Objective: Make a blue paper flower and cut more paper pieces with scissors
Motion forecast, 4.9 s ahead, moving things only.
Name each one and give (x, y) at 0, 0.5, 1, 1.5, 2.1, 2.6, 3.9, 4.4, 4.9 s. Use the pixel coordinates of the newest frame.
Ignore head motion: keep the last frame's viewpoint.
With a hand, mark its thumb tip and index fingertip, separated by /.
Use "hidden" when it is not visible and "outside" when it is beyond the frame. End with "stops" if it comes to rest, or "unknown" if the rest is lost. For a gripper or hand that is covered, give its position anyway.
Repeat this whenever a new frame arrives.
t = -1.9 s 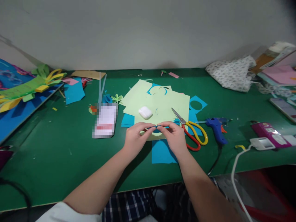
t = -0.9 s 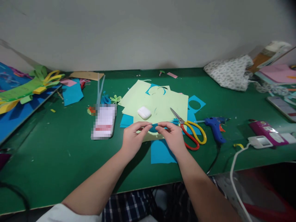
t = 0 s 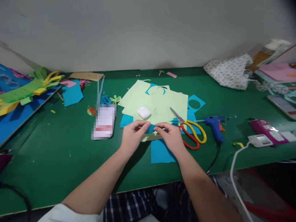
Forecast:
blue paper circle: (152, 128) (154, 127) (153, 124) (154, 123) (154, 123) (155, 122) (153, 122) (153, 125) (158, 127)
left hand: (149, 124)/(150, 125) (151, 125)/(151, 127) (151, 126)/(150, 125) (151, 124)/(149, 124) (151, 125)/(149, 128) (154, 127)/(151, 129) (149, 123)/(147, 124) (149, 121)/(151, 122) (158, 133)/(157, 121)
right hand: (154, 128)/(153, 127) (153, 128)/(153, 126) (155, 127)/(156, 126) (157, 124)/(159, 127) (156, 125)/(159, 127) (158, 124)/(159, 126) (162, 120)/(158, 124) (159, 124)/(157, 124) (163, 121)/(161, 120)

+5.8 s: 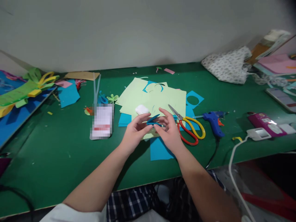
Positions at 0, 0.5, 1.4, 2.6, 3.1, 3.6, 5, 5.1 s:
left hand: (153, 127)/(150, 115) (151, 125)/(149, 114) (153, 126)/(147, 111) (149, 126)/(149, 115) (150, 126)/(148, 114) (146, 123)/(143, 113) (150, 125)/(147, 119) (151, 125)/(149, 123)
right hand: (155, 125)/(158, 109) (157, 124)/(156, 118) (160, 119)/(157, 121) (158, 122)/(157, 123) (152, 124)/(153, 128) (159, 119)/(158, 122) (155, 123)/(155, 122) (156, 123)/(156, 121)

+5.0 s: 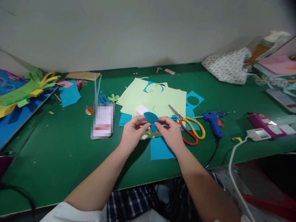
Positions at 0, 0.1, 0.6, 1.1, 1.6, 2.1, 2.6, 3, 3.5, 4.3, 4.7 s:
blue paper circle: (152, 121) (152, 122) (153, 128) (155, 127) (152, 129) (155, 123) (151, 123) stops
left hand: (151, 124)/(148, 119) (151, 125)/(149, 123) (150, 125)/(151, 124) (151, 125)/(151, 123) (150, 123)/(150, 121) (151, 125)/(151, 121) (150, 123)/(146, 112) stops
right hand: (155, 123)/(155, 122) (156, 122)/(157, 121) (157, 127)/(158, 124) (157, 124)/(157, 123) (158, 126)/(154, 126) (158, 123)/(156, 121) (153, 126)/(153, 114) (153, 128)/(152, 116) (156, 125)/(155, 125) (156, 123)/(157, 115) (157, 124)/(156, 120)

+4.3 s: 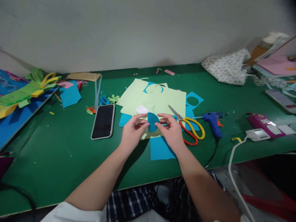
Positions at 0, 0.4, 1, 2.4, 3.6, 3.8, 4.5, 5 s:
blue paper circle: (153, 122) (151, 122) (151, 122) (154, 119) (157, 122) (156, 122) (155, 122) (159, 122)
left hand: (150, 124)/(147, 115) (147, 122)/(146, 114) (144, 120)/(143, 114) (149, 130)/(141, 110) (152, 130)/(153, 117) (151, 129)/(153, 117) (152, 129)/(156, 119) (151, 129)/(155, 119)
right hand: (156, 124)/(157, 116) (157, 124)/(156, 121) (156, 123)/(155, 125) (161, 121)/(158, 123) (159, 120)/(159, 122) (158, 121)/(158, 122) (157, 123)/(157, 123) (160, 119)/(161, 120)

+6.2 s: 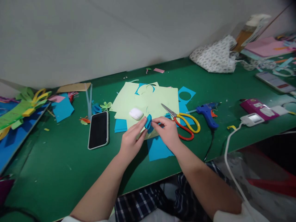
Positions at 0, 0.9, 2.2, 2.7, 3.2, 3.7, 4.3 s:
blue paper circle: (148, 123) (149, 120) (139, 124) (144, 125) (141, 124) stops
left hand: (146, 132)/(148, 119) (146, 130)/(145, 117) (140, 125)/(133, 113) (142, 127)/(139, 117) (140, 125)/(133, 115) stops
right hand: (151, 123)/(149, 124) (153, 119)/(152, 121) (148, 124)/(150, 121) (147, 123)/(150, 124) (151, 125)/(149, 119) (150, 126)/(147, 117) (148, 128)/(145, 118)

